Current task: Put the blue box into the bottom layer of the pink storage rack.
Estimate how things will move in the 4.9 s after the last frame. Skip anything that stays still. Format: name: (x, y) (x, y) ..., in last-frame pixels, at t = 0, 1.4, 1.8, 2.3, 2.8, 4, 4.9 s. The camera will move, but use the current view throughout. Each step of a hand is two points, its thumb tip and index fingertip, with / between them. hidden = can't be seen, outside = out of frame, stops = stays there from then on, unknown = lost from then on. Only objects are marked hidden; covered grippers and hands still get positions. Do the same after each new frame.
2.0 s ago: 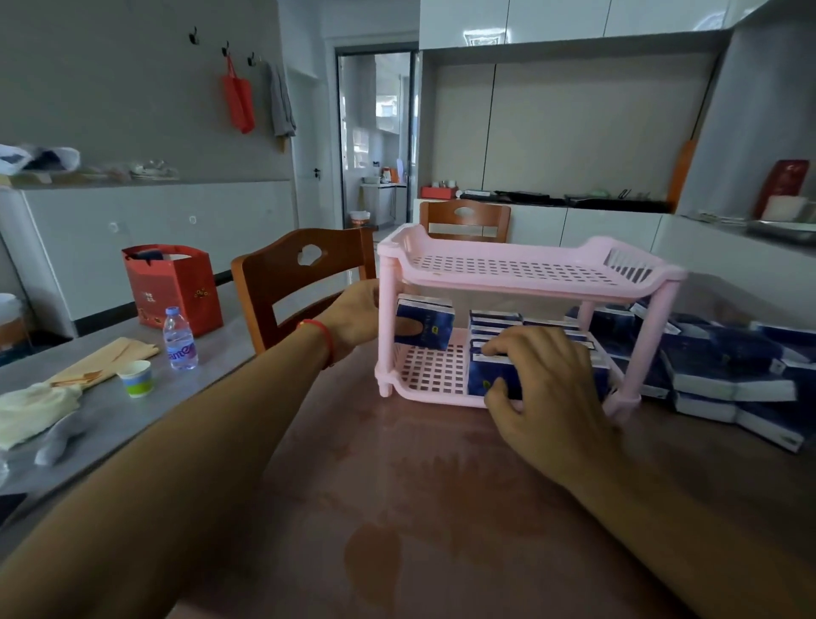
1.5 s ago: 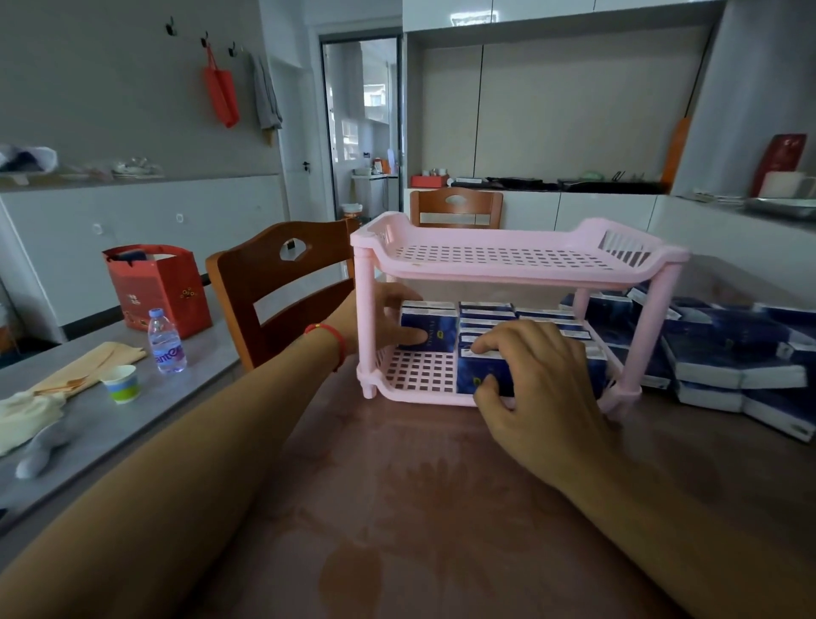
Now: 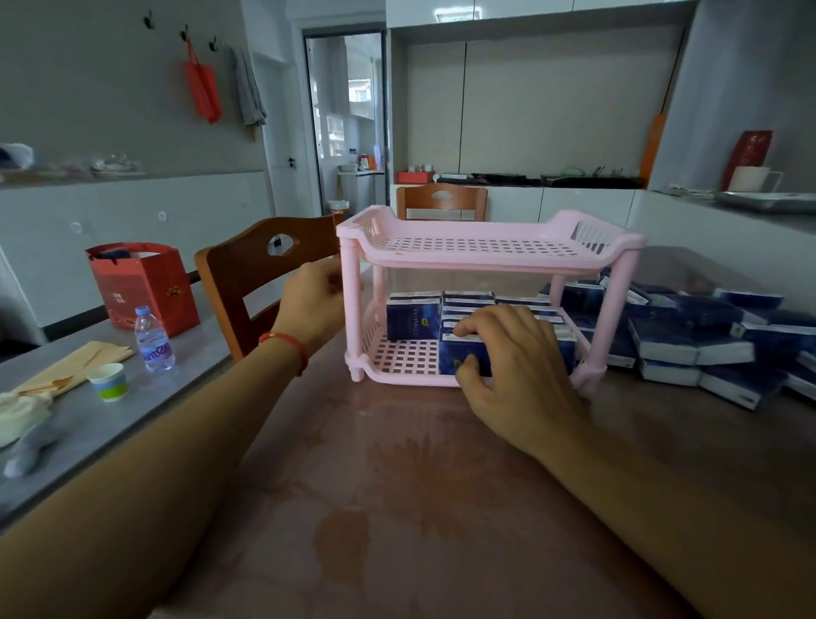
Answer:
blue box: hidden outside (735, 444) (691, 417) (670, 399) (404, 305) (409, 310)
blue box: hidden outside outside (768, 428) (676, 441) (396, 324) (407, 333)
left hand: (354, 291)/(360, 286) outside (754, 478)/(742, 411) (739, 463)/(767, 381) (658, 457)/(679, 365) (377, 348)/(358, 305) (395, 362)/(375, 307)
right hand: (473, 358)/(463, 336) outside (808, 436)/outside (735, 432)/(724, 381) (706, 420)/(682, 382) (393, 328)/(396, 291) (414, 336)/(424, 294)

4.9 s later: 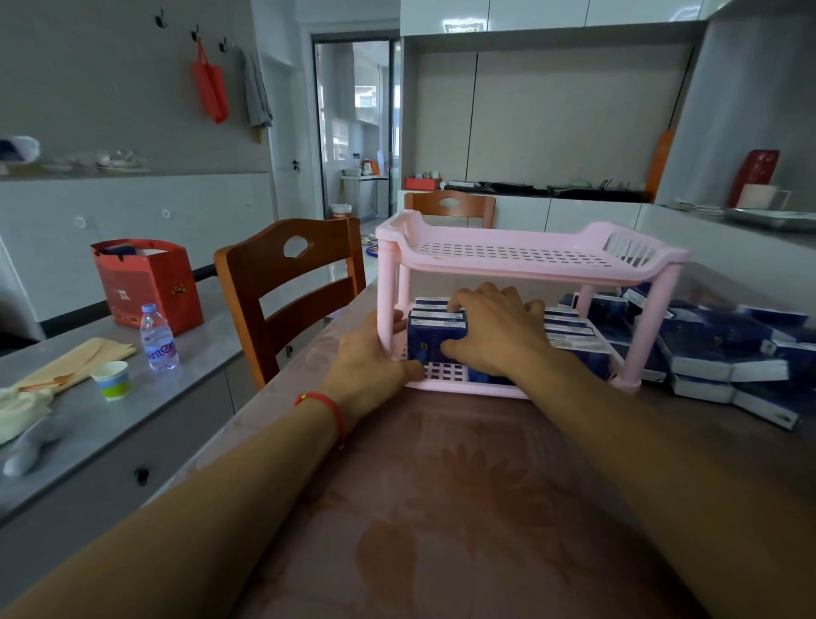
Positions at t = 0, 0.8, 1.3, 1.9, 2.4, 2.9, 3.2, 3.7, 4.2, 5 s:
blue box: outside outside outside outside outside (743, 410) (746, 409) (655, 412) (457, 358) (437, 308)
blue box: outside outside outside outside outside outside outside (744, 457) (468, 399) (430, 340)
left hand: (424, 370)/(403, 313) (428, 379)/(401, 311) (432, 391)/(424, 368) (756, 464)/(782, 429) (773, 457)/(770, 397) (752, 423)/(745, 380) (746, 417)/(731, 375) (659, 428)/(714, 382) (463, 423)/(467, 311) (413, 379)/(390, 314)
right hand: (442, 344)/(451, 301) (439, 339)/(451, 308) (616, 448)/(589, 413) outside outside outside outside (740, 401)/(730, 357) (481, 399)/(466, 323) (446, 342)/(443, 306)

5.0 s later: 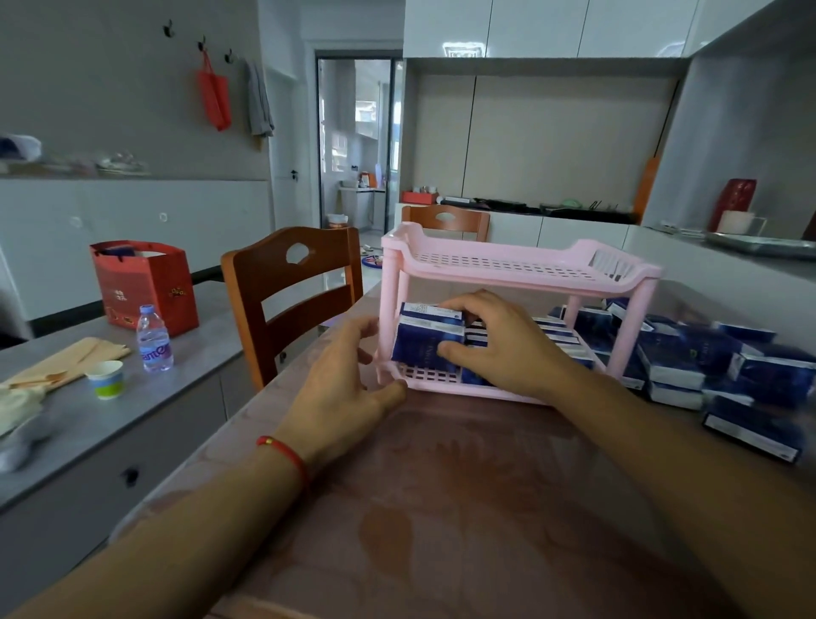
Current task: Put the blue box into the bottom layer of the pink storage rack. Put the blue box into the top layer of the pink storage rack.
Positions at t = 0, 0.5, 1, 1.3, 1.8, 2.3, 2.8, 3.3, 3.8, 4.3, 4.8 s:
blue box: (432, 313) (432, 335) stops
blue box: (426, 342) (431, 361) stops
blue box: (753, 428) (753, 428) (753, 428) (753, 428) (753, 428) (743, 420) (684, 454) (675, 424) (625, 371) (642, 336) (582, 194)
blue box: outside outside outside outside outside outside outside outside (686, 392) (673, 369) (581, 233)
left hand: (409, 378)/(389, 316) (409, 381)/(386, 315) (406, 383)/(385, 317) (397, 374)/(370, 330) (504, 448)/(532, 414) (658, 459)/(690, 435) (660, 441)/(659, 401) (647, 420)/(663, 389) (665, 390)/(646, 339) (653, 368)/(655, 308) (575, 226)/(589, 198)
right hand: (440, 345)/(438, 311) (439, 363)/(440, 327) (421, 357)/(417, 324) (472, 374)/(459, 353) (616, 427)/(610, 423) (722, 424)/(750, 403) (736, 373)/(718, 384) (798, 381)/outside (666, 432)/(660, 345) (679, 377)/(668, 322) (660, 360)/(649, 334)

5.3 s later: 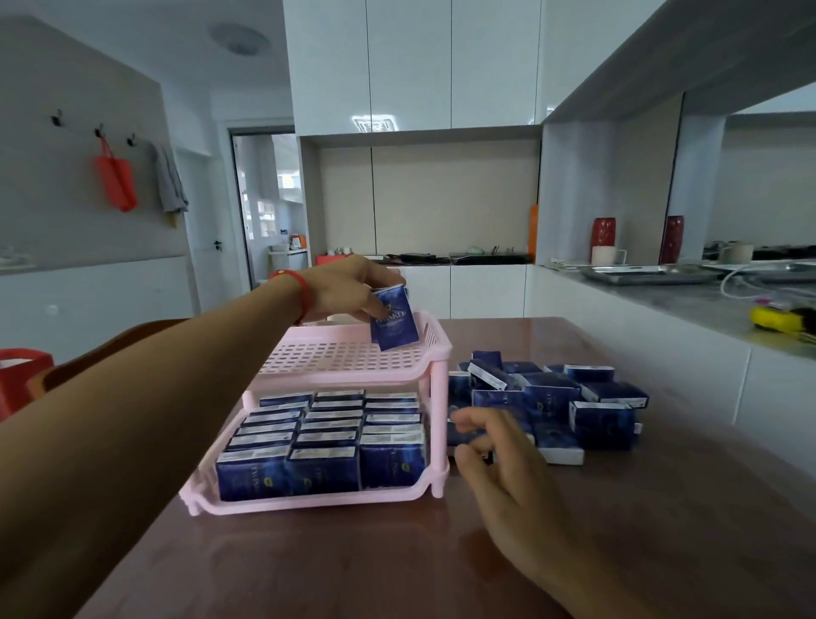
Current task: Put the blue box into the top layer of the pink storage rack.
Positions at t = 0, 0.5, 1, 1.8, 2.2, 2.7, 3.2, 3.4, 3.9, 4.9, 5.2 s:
blue box: (389, 290) (388, 290) (386, 292) (387, 297) (382, 302) (383, 300) (383, 302) (383, 302) (383, 301) (375, 320) (375, 320)
blue box: (394, 319) (389, 319) (388, 321) (389, 325) (388, 328) (389, 326) (387, 327) (389, 327) (390, 325) (386, 334) (386, 334)
blue box: (503, 438) (503, 438) (503, 438) (503, 438) (503, 438) (509, 438) (509, 443) (510, 444) (505, 446) (501, 454) (514, 479)
blue box: (509, 464) (509, 464) (509, 464) (509, 464) (509, 464) (509, 464) (509, 464) (509, 464) (509, 464) (500, 473) (505, 504)
left hand: (384, 312)/(406, 295) (386, 330)/(407, 296) (384, 330)/(402, 290) (385, 333)/(400, 282) (383, 331)/(396, 282) (389, 333)/(393, 285) (391, 333)/(396, 281) (390, 335)/(396, 279) (395, 329)/(399, 292) (394, 303)/(385, 266) (408, 445)/(426, 427)
right hand: (458, 443)/(447, 419) (458, 443)/(447, 423) (464, 442)/(454, 421) (483, 439)/(479, 413) (505, 455)/(503, 404) (504, 462)/(499, 412) (513, 452)/(500, 402) (510, 451)/(501, 400) (502, 455)/(501, 403) (493, 467)/(491, 421) (505, 505)/(494, 454)

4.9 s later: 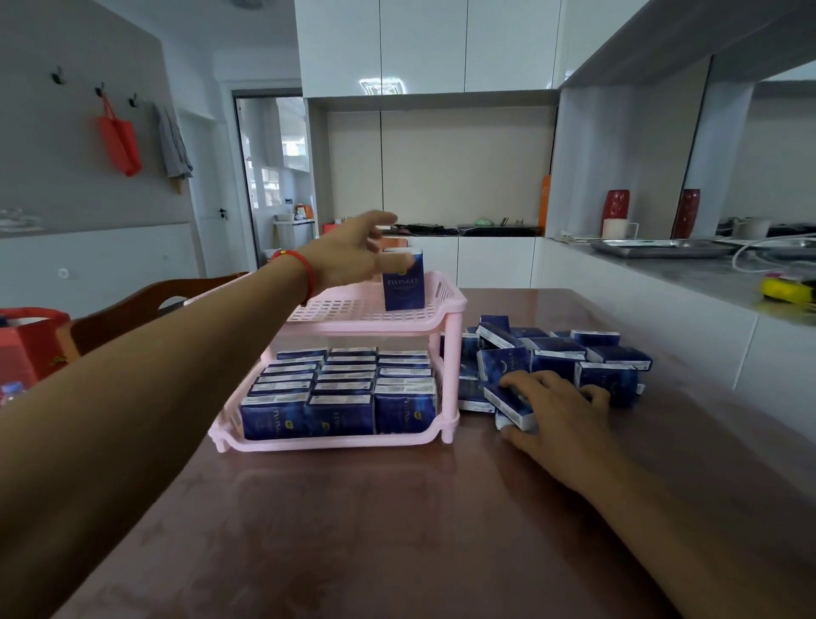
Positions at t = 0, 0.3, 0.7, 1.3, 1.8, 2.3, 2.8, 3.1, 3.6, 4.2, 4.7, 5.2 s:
blue box: (404, 282) (404, 282) (404, 282) (404, 282) (404, 282) (404, 282) (404, 282) (407, 298) (400, 275) (415, 269) (396, 248) (398, 246)
blue box: (509, 403) (521, 424) (534, 409) (509, 440) (394, 265) (343, 240) (341, 232) (356, 253) (348, 252) (387, 250) (396, 253) (398, 249)
blue box: (506, 422) (511, 448) (529, 473) (519, 487) (409, 316) (346, 281) (345, 273) (354, 291) (346, 289) (394, 287) (401, 291) (403, 283)
left hand: (409, 259)/(400, 223) (426, 382)/(444, 366) (530, 481)/(513, 400) (520, 495)/(507, 408) (406, 325)/(393, 265) (344, 286)/(337, 241) (344, 276)/(341, 233) (351, 297)/(352, 256) (346, 298)/(350, 256) (392, 294)/(387, 244) (395, 309)/(407, 277) (406, 314)/(409, 275)
right hand: (500, 418)/(499, 376) (511, 449)/(502, 404) (521, 424)/(517, 417) (507, 462)/(501, 441) (521, 373)/(482, 382) (442, 277)/(435, 243) (388, 264)/(378, 262) (386, 295)/(373, 280) (391, 268)/(387, 260) (397, 239)/(382, 250) (411, 245)/(411, 235) (411, 292)/(401, 261)

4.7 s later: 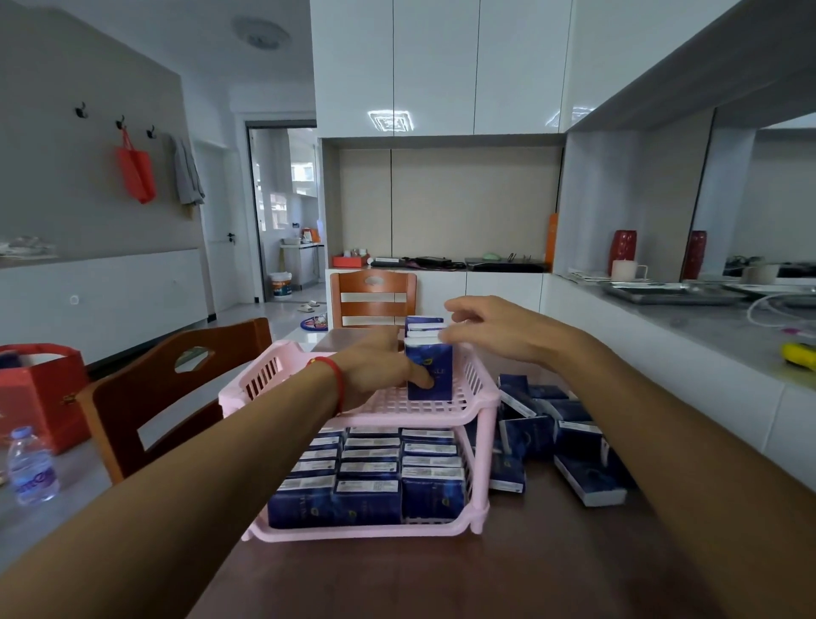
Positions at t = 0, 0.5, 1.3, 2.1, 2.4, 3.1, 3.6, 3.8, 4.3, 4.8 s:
blue box: (590, 480) (590, 480) (590, 480) (590, 480) (572, 504) (519, 572) (492, 550) (485, 541) (471, 526) (469, 522)
blue box: hidden hidden hidden hidden hidden (610, 497) (576, 502) (570, 529) (567, 552) (519, 567)
left hand: (424, 391)/(434, 355) (435, 396)/(436, 351) (422, 399)/(420, 342) (403, 388)/(404, 325) (427, 460)/(444, 454) (555, 589)/(556, 540) (525, 604)/(505, 523) (513, 584)/(488, 518) (499, 546)/(456, 508) (523, 582)/(505, 527)
right hand: (441, 329)/(439, 313) (441, 376)/(431, 345) (433, 379)/(426, 349) (462, 348)/(473, 312) (533, 474)/(516, 445) (559, 607)/(535, 554) (576, 523)/(570, 497) (593, 534)/(558, 481) (600, 585)/(541, 513) (548, 561)/(485, 495)

